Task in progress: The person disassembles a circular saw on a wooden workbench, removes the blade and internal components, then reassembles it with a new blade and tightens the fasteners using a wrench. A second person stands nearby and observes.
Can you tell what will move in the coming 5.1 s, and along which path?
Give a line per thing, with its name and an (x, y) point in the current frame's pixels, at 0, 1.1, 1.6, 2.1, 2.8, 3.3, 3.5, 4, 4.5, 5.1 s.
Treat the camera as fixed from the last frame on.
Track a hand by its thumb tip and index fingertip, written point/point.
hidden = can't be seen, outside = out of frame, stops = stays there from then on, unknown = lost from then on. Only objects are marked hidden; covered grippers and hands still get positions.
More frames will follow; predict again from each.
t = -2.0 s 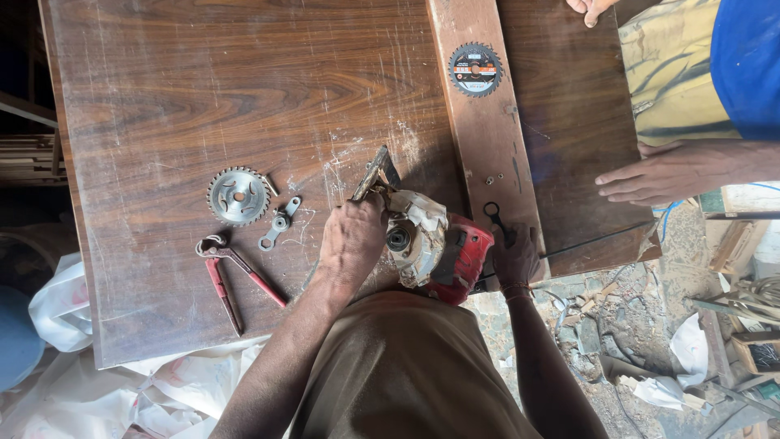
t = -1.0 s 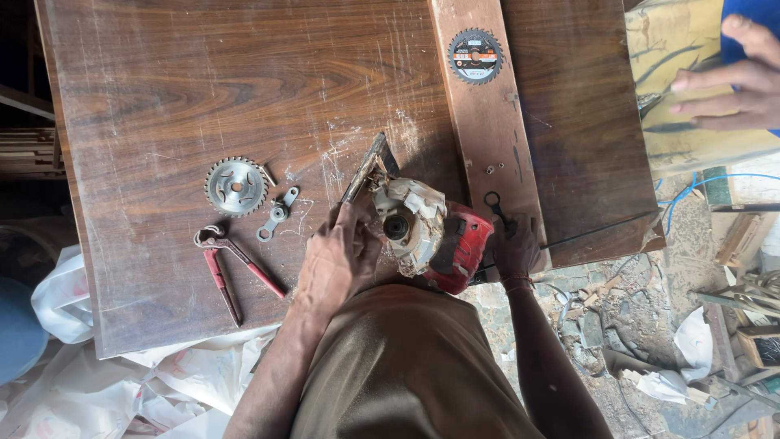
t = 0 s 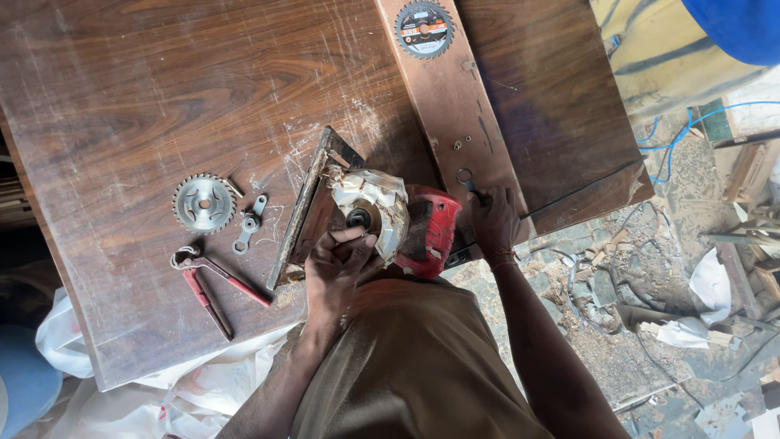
red and white circular saw: (378, 218) (379, 215) (380, 214) (381, 214) (383, 211) (380, 214) (379, 214) (359, 224) (367, 218) (361, 215)
left hand: (366, 245)/(361, 232) (371, 238)/(368, 233) (372, 240)/(364, 228) (374, 235)/(375, 224) (401, 260)/(389, 248) (400, 267)/(394, 250) (395, 271)/(393, 253) (362, 298)/(356, 283) (332, 340)/(334, 315) (295, 331)/(301, 312)
right hand: (470, 194)/(487, 196) (473, 195)/(487, 193) (474, 196)/(488, 192) (475, 197)/(488, 193) (477, 194)/(490, 192) (487, 204)/(503, 197) (454, 245)/(461, 238) (399, 275)/(404, 274) (398, 279)/(405, 267) (387, 276)/(393, 263)

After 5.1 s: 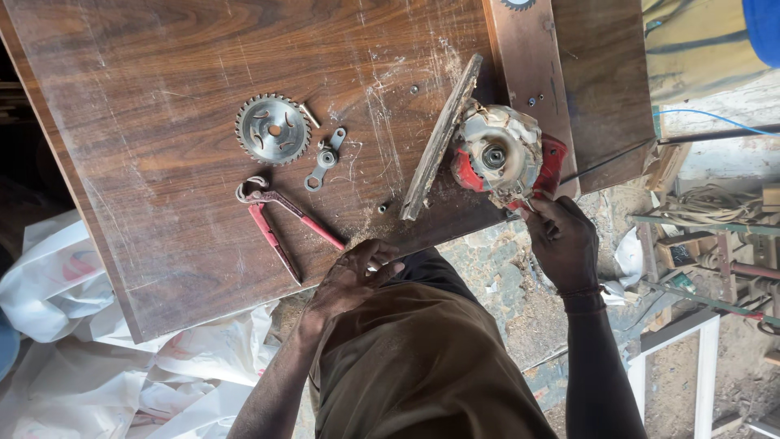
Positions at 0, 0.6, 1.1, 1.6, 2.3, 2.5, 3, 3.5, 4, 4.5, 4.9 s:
red and white circular saw: (500, 151) (497, 156) (485, 159) (479, 153) (470, 150) (473, 151) (493, 145) (500, 151) (503, 151) (499, 153) (488, 155)
left hand: (400, 268)/(392, 251) (390, 260)/(382, 247) (404, 254)/(394, 238) (437, 245)/(433, 236) (509, 232)/(499, 218) (516, 230)/(506, 214) (489, 236)/(480, 223) (450, 248)/(442, 239) (433, 248)/(425, 241) (478, 266)/(469, 251) (523, 226)/(505, 198)
right hand: (525, 212)/(531, 200) (526, 215)/(534, 209) (526, 218)/(537, 215) (539, 214)/(549, 212) (545, 210)/(549, 214) (551, 209)/(547, 216) (533, 213)/(542, 212) (531, 212)/(536, 203) (536, 204)/(540, 198) (531, 211)/(537, 204) (546, 217)/(545, 214)

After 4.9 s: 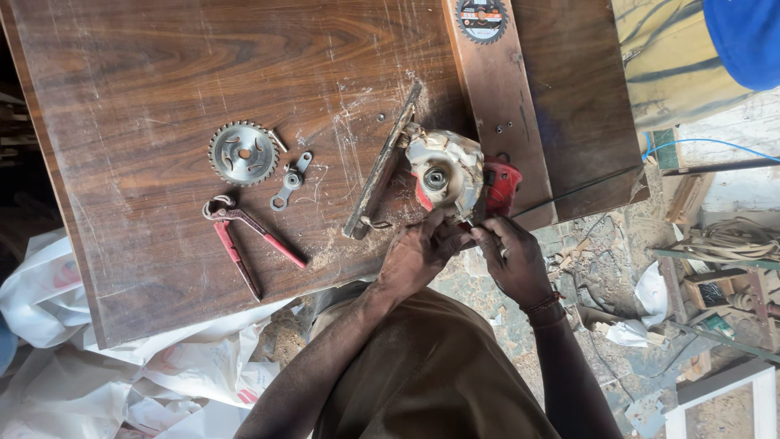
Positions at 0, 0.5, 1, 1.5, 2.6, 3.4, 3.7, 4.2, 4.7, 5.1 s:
saw blade with black and orange label: (481, 17) (481, 17) (481, 17) (481, 17) (481, 17) (473, 12) (470, 41) (504, 78) (432, 232) (408, 206)
left hand: (462, 242)/(449, 214) (454, 232)/(456, 214) (451, 271)/(463, 225) (214, 212)/(256, 213) (247, 221)/(264, 219) (268, 303)/(283, 293) (269, 297)/(284, 288) (290, 266)/(305, 263) (416, 251)/(414, 231) (398, 232)/(394, 213)
right hand: (476, 232)/(478, 229) (491, 234)/(486, 230) (478, 231)/(485, 223) (473, 239)/(483, 225) (477, 66)/(498, 38) (441, 70)/(472, 1) (452, 74)/(480, 36) (478, 104)/(506, 87) (416, 279)/(438, 232) (465, 220)/(485, 191)

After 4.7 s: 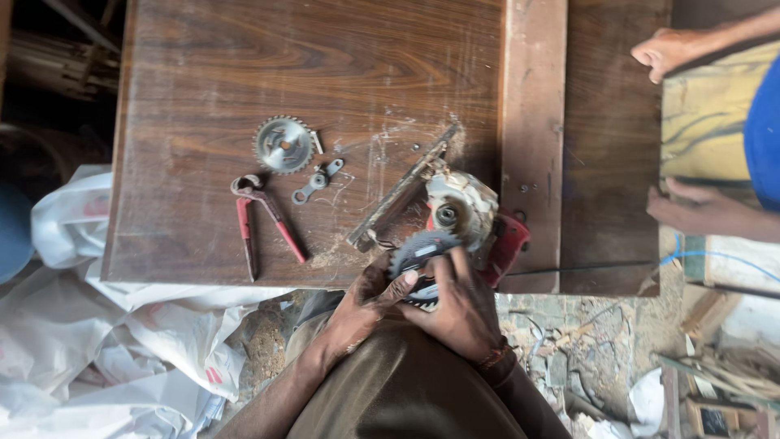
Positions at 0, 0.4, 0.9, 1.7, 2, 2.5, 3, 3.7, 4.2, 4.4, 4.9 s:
red and white circular saw: (458, 215) (459, 216) (459, 218) (463, 224) (463, 224) (463, 224) (463, 224) (475, 229) stops
saw blade with black and orange label: (425, 265) (413, 235) (399, 260) (445, 324) (444, 333) (439, 325) (432, 265) (420, 246) (418, 242) (426, 238) (447, 231)
left hand: (406, 277)/(410, 260) (396, 256)/(398, 239) (379, 248)/(390, 248) (400, 330)/(405, 318) (404, 327)/(385, 333) (389, 304)/(392, 297) (397, 281)/(397, 255) (378, 252)/(395, 248) (385, 247)/(390, 246) (396, 246)/(403, 241) (432, 226)/(426, 224)
right hand: (399, 304)/(431, 266) (458, 261)/(483, 241) (449, 269)/(471, 243) (485, 317)/(500, 321) (481, 322)/(494, 328) (481, 310)/(493, 311) (468, 283)/(472, 253) (451, 293)/(460, 261) (458, 283)/(462, 255) (459, 280)/(462, 254) (460, 276)/(468, 248)

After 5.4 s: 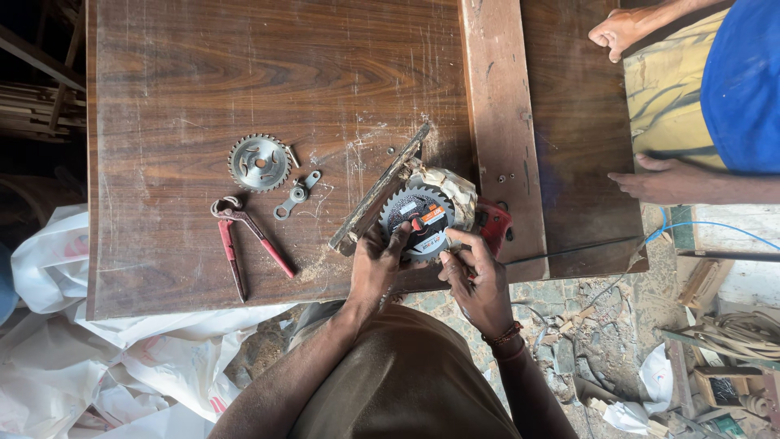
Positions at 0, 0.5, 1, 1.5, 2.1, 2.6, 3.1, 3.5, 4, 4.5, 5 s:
red and white circular saw: (439, 211) (438, 209) (442, 209) (439, 209) (437, 209) (440, 210) (436, 208) (434, 206) (422, 201) (428, 199) (438, 205)
saw blade with black and orange label: (417, 222) (427, 211) (436, 210) (430, 208) (427, 210) stops
small round metal flange washer: (297, 194) (297, 194) (297, 194) (297, 194) (297, 194) (297, 194) (297, 194) (297, 194) (297, 194) (291, 186) (372, 191)
left hand: (407, 222)/(409, 228) (421, 207)/(407, 208) (424, 212)/(414, 207) (418, 205)/(416, 196) (416, 208)/(420, 204) (414, 209)/(413, 201) (417, 214)/(402, 207) (299, 235)/(309, 241) (304, 207)/(291, 170) (300, 204)/(283, 181) (370, 220)/(359, 188)
right hand: (444, 255)/(450, 229) (446, 252)/(451, 230) (454, 254)/(487, 214) (447, 252)/(477, 214) (448, 252)/(477, 212) (449, 252)/(478, 213) (447, 251)/(476, 212) (451, 248)/(478, 210) (479, 241)/(499, 220) (501, 239)/(512, 223) (520, 220)/(529, 204)

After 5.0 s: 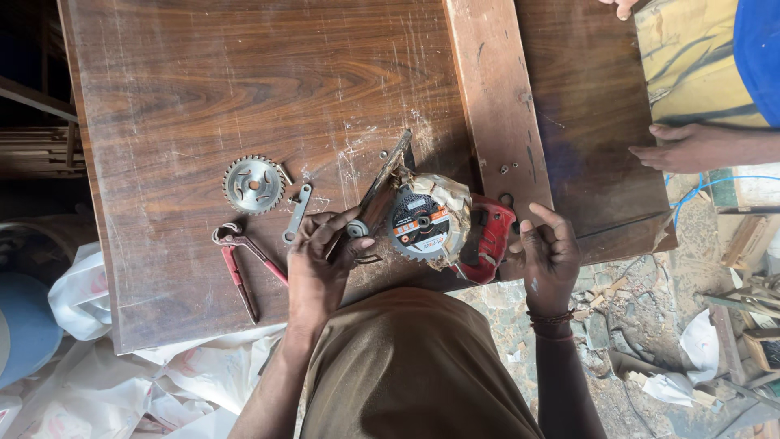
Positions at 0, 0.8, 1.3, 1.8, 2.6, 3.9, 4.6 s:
red and white circular saw: (435, 221) (440, 219) (436, 220) (425, 220) (420, 213) (415, 217) (401, 218)
small round metal flange washer: (357, 229) (423, 219) (425, 221) (422, 221) (418, 221) (409, 228) hidden
left hand: (367, 245)/(351, 214) (427, 233)/(421, 206) (415, 232)/(410, 183) (362, 227)/(342, 191) (290, 220)/(284, 204) (373, 248)/(380, 232) (287, 256)/(275, 247)
right hand: (524, 225)/(532, 206) (516, 212)/(519, 194) (455, 226)/(453, 205) (423, 235)/(424, 219) (413, 234)/(424, 208) (427, 246)/(421, 228) (404, 228)/(418, 220)

